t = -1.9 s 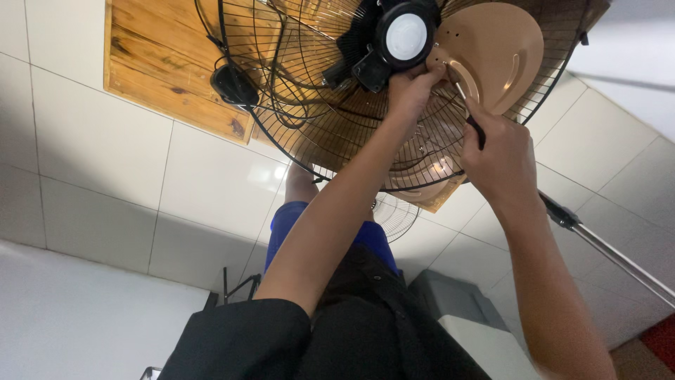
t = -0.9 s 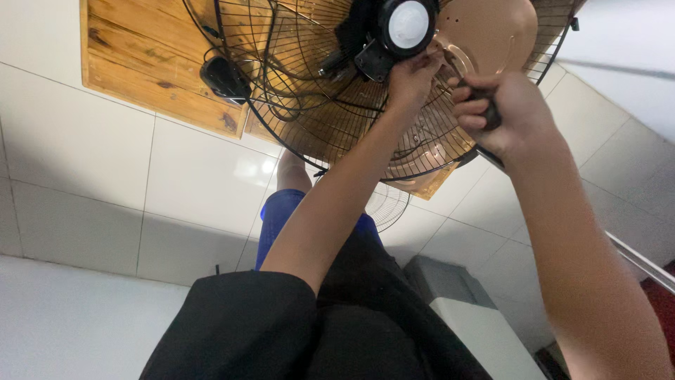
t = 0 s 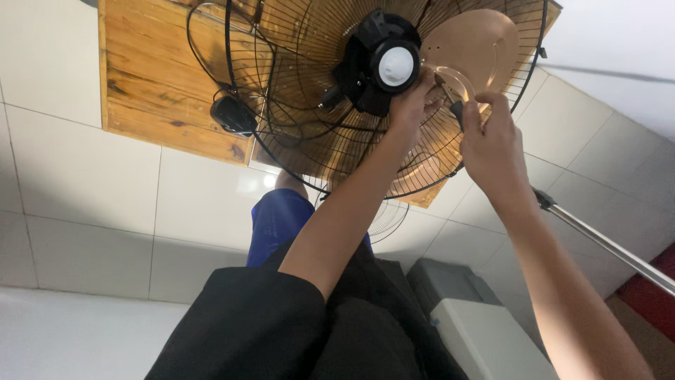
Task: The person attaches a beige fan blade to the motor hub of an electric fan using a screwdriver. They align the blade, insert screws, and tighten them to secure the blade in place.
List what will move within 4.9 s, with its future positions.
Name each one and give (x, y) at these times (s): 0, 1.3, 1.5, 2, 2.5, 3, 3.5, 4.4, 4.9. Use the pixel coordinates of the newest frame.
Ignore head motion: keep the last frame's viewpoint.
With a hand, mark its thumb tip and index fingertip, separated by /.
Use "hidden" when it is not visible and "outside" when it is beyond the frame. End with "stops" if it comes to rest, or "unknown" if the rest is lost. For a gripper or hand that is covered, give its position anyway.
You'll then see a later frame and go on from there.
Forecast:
black-handled screwdriver: (457, 108) (469, 106) (461, 106) (474, 101) (474, 109) (475, 116) (459, 103) (497, 132) (461, 195)
beige fan blade: (471, 53) (472, 56) (473, 58) (477, 61) (475, 63) (473, 73) (471, 72) (471, 85) (487, 83)
black fan head with wire guard: (394, 66) (394, 67) (399, 65) (398, 69) (397, 72) (401, 70) (399, 70) (396, 73) (430, 62)
left hand: (432, 76)/(432, 75) (432, 79)/(435, 79) (430, 80)/(433, 79) (431, 84)/(435, 85) (431, 85)/(434, 86) (430, 89)/(432, 89) (428, 89)/(431, 91) (426, 95)/(428, 96) (447, 163)/(442, 165)
right hand: (460, 114)/(473, 107) (463, 128)/(489, 101) (466, 130)/(481, 119) (481, 132)/(490, 113) (469, 121)/(495, 101) (469, 111)/(473, 118) (481, 129)/(486, 122) (495, 144)/(508, 158) (451, 186)/(450, 190)

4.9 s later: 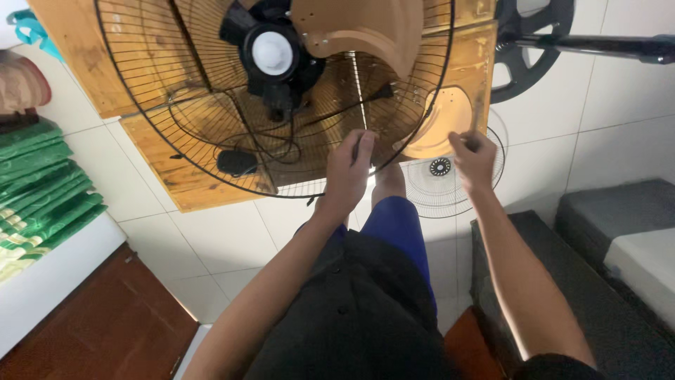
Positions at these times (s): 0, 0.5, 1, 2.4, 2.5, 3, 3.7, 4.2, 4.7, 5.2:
black-handled screwdriver: (470, 141) (421, 93) (421, 92) (356, 35) (354, 26) (327, 14) outside outside (320, 14) (324, 54)
beige fan blade: (362, 21) (344, 16) (345, 21) (339, 27) (348, 20) outside outside outside outside outside
black fan head with wire guard: (272, 53) (262, 61) (264, 58) (267, 79) (277, 74) (288, 65) stops
left hand: (368, 138)/(375, 139) (376, 146)/(383, 148) (370, 142)/(380, 147) (341, 112)/(347, 120) (324, 92)/(327, 93) (307, 18)/(316, 10) (303, 19)/(307, 2) (295, 15)/outside stops
right hand: (451, 136)/(454, 142) (417, 91)/(420, 88) (417, 95)/(422, 87) (331, 56)/(337, 51) (326, 47)/(332, 43) (316, 25)/(316, 18) (311, 16)/(316, 9) (308, 8)/(320, 10) (318, 41)/(320, 9) (331, 78)/(326, 43)

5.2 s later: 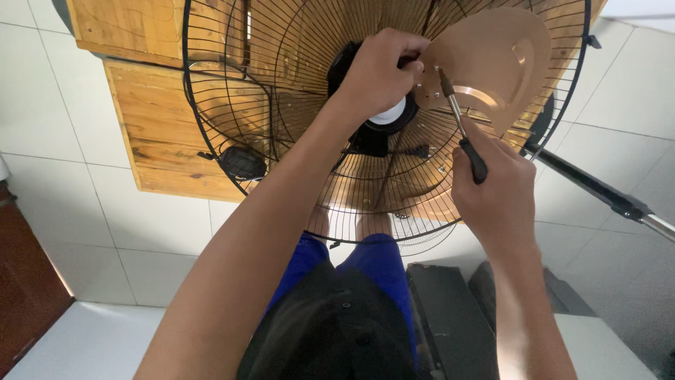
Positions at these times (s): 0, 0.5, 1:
black-handled screwdriver: (461, 127) (455, 124) (464, 112)
beige fan blade: (487, 63) (486, 60) (474, 55)
left hand: (420, 64)/(434, 51) (417, 65)/(434, 46) (418, 84)/(428, 34)
right hand: (458, 151)/(467, 118) (453, 145)/(455, 113) (483, 93)/(453, 100)

